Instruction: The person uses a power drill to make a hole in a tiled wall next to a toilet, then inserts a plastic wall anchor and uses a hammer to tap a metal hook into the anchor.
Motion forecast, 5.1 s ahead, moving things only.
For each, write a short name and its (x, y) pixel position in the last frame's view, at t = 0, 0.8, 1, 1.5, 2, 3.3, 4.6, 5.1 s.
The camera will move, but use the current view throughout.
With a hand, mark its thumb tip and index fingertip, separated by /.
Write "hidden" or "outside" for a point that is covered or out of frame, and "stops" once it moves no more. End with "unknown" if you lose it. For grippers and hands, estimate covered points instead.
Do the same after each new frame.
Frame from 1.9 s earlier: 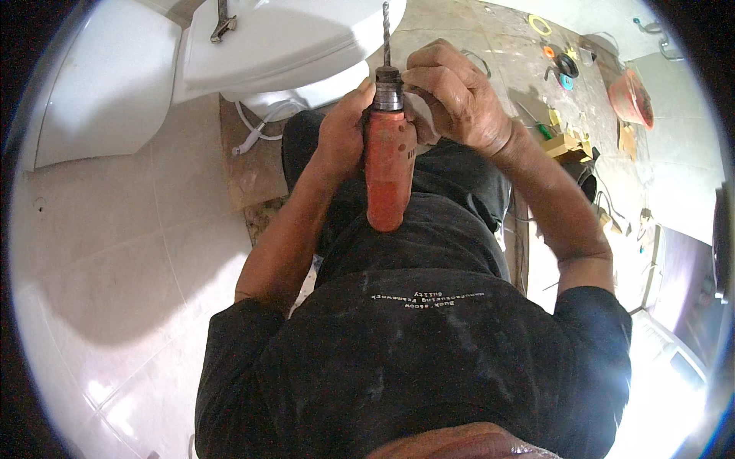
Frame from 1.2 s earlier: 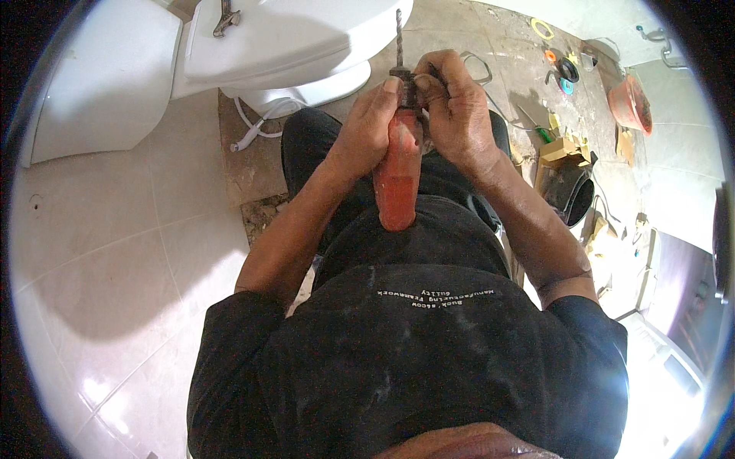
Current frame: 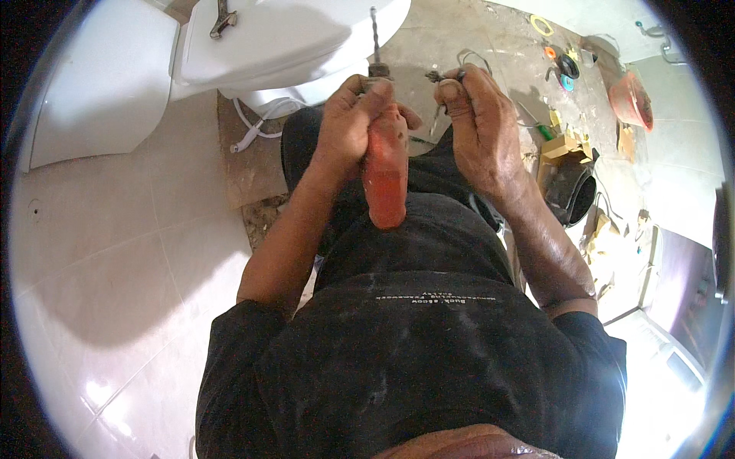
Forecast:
orange power drill: (386, 158) (392, 158) (405, 159) (403, 162) (360, 159) (108, 141) (72, 156) (76, 148)
small metal chuck key: (442, 77) (421, 87) (440, 93) (435, 77) hidden hidden hidden hidden
left hand: (382, 81)/(393, 95) (381, 81)/(406, 101) (408, 82)/(433, 117) (403, 84)/(418, 106) (336, 73)/(355, 103) (50, 203)/(75, 143) (63, 127)/(45, 143) (56, 140)/(47, 139)
right hand: (444, 92)/(449, 91) (426, 108)/(427, 82) (447, 110)/(442, 85) (428, 83)/(429, 89) (530, 117)/(520, 124) (178, 143)/(162, 120) (158, 142)/(145, 100) (150, 140)/(136, 104)

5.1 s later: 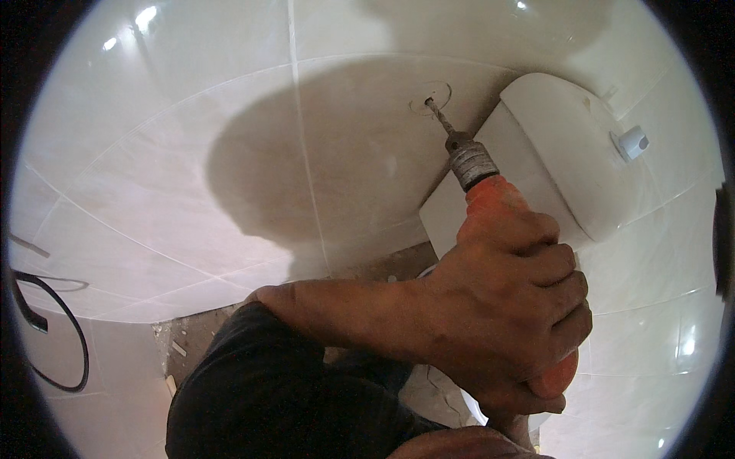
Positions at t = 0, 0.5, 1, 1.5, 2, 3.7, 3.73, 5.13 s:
orange power drill: (505, 224) (503, 223) (506, 226) (515, 227) (515, 238) (555, 240) (551, 261) (551, 230)
left hand: (557, 386)/(572, 312) (558, 379)/(571, 306) (555, 369)/(570, 303) (557, 382)/(576, 311) (550, 380)/(573, 304) (565, 390)/(600, 316) (565, 390)/(601, 318) (575, 343)/(600, 268)

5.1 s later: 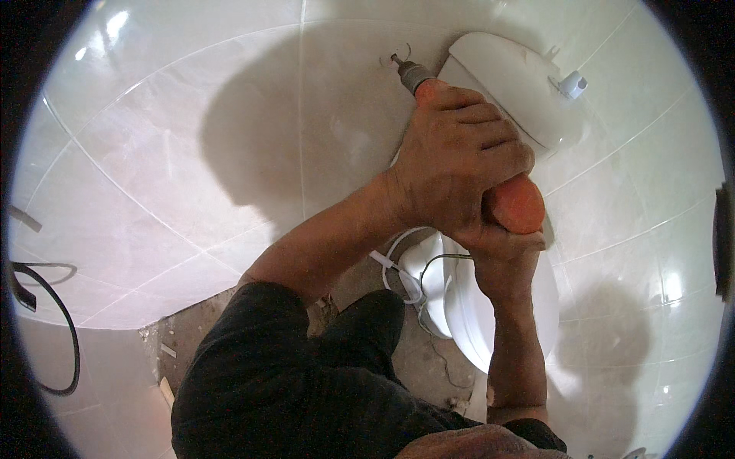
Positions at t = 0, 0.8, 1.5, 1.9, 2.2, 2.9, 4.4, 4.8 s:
orange power drill: (477, 149) (477, 154) (482, 152) (477, 193) (500, 296) outside (469, 451) (462, 441)
left hand: (522, 235)/(522, 165) (540, 256)/(528, 182) (557, 263)/(544, 193) (543, 309)/(544, 252) (504, 399)/(515, 353) (468, 435)/(462, 425) (366, 337)/(355, 330) (337, 332)/(323, 321)
right hand: (454, 226)/(456, 214) (466, 248)/(519, 228) (481, 255)/(521, 234) (475, 288)/(506, 265) (467, 364)/(493, 336) outside (471, 445)/(470, 438) (467, 441)/(470, 436)

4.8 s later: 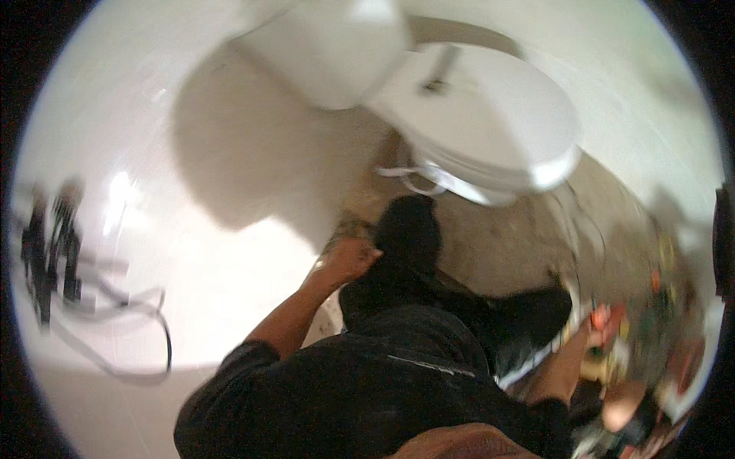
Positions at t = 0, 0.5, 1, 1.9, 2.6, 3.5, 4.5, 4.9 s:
left hand: (377, 253)/(366, 252) (377, 257)/(368, 258) (386, 232)/(380, 220) (434, 235)/(440, 217) (430, 250)/(431, 238) (438, 199)/(440, 193) (482, 104)/(483, 82) (476, 108)/(474, 84)
right hand: (616, 319)/(618, 310) (618, 307)/(619, 297) (554, 357)/(550, 364) (475, 426)/(467, 432) (538, 296)/(542, 296) (549, 307)/(567, 308) (430, 426)/(431, 428) (554, 412)/(553, 446)

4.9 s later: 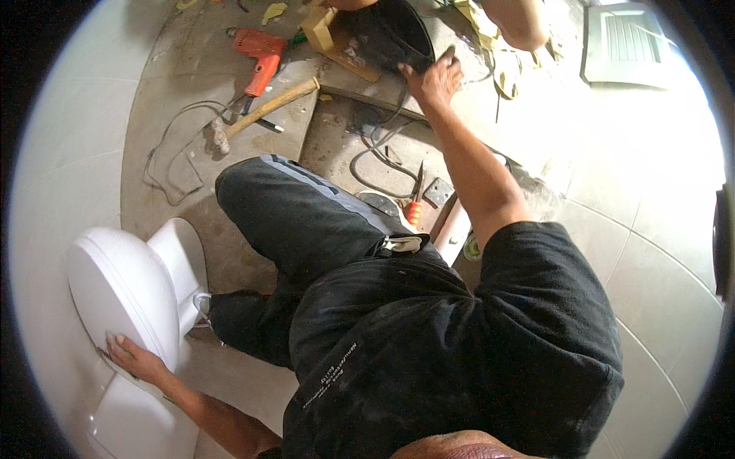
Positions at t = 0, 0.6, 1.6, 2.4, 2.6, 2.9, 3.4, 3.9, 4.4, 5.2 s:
black plastic bucket: (393, 34) (439, 47) (413, 66) hidden hidden hidden hidden hidden hidden hidden
left hand: (119, 336)/(108, 334) (121, 339)/(109, 337) (131, 354)/(125, 355) (131, 357)/(139, 360) (122, 407)/(127, 409) unknown
right hand: (403, 69)/(452, 50) (487, 74)/(497, 72) (240, 171)/(241, 143) (241, 148)/(246, 129) (238, 146)/(244, 127) (234, 146)/(239, 126) (234, 147)/(244, 127) (238, 140)/(247, 122) (232, 147)/(240, 127) (235, 156)/(243, 138)

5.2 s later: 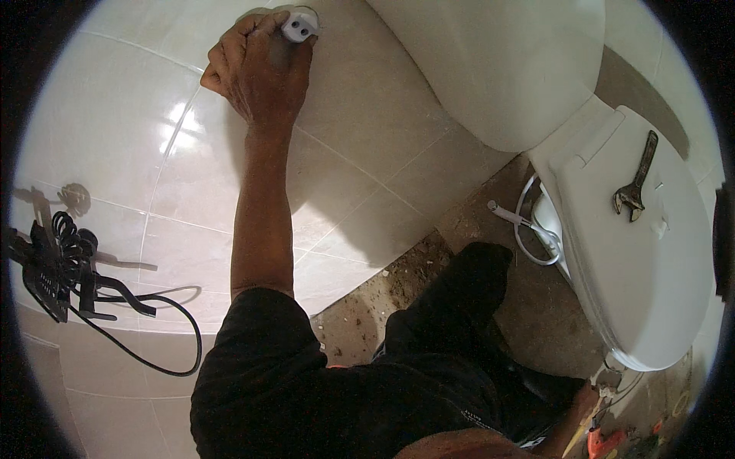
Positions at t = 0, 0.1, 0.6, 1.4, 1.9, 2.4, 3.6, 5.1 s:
white plastic sprayer holder: (300, 25) (301, 22) (261, 24) (397, 84) (420, 121) (393, 89) (291, 23) (301, 20)
left hand: (314, 36)/(290, 14) (316, 37)/(293, 13) (297, 27)/(254, 18) (409, 101)/(376, 65) (436, 146)/(427, 117) (396, 107)/(397, 86) (311, 25)/(290, 9) (318, 22)/(295, 6)

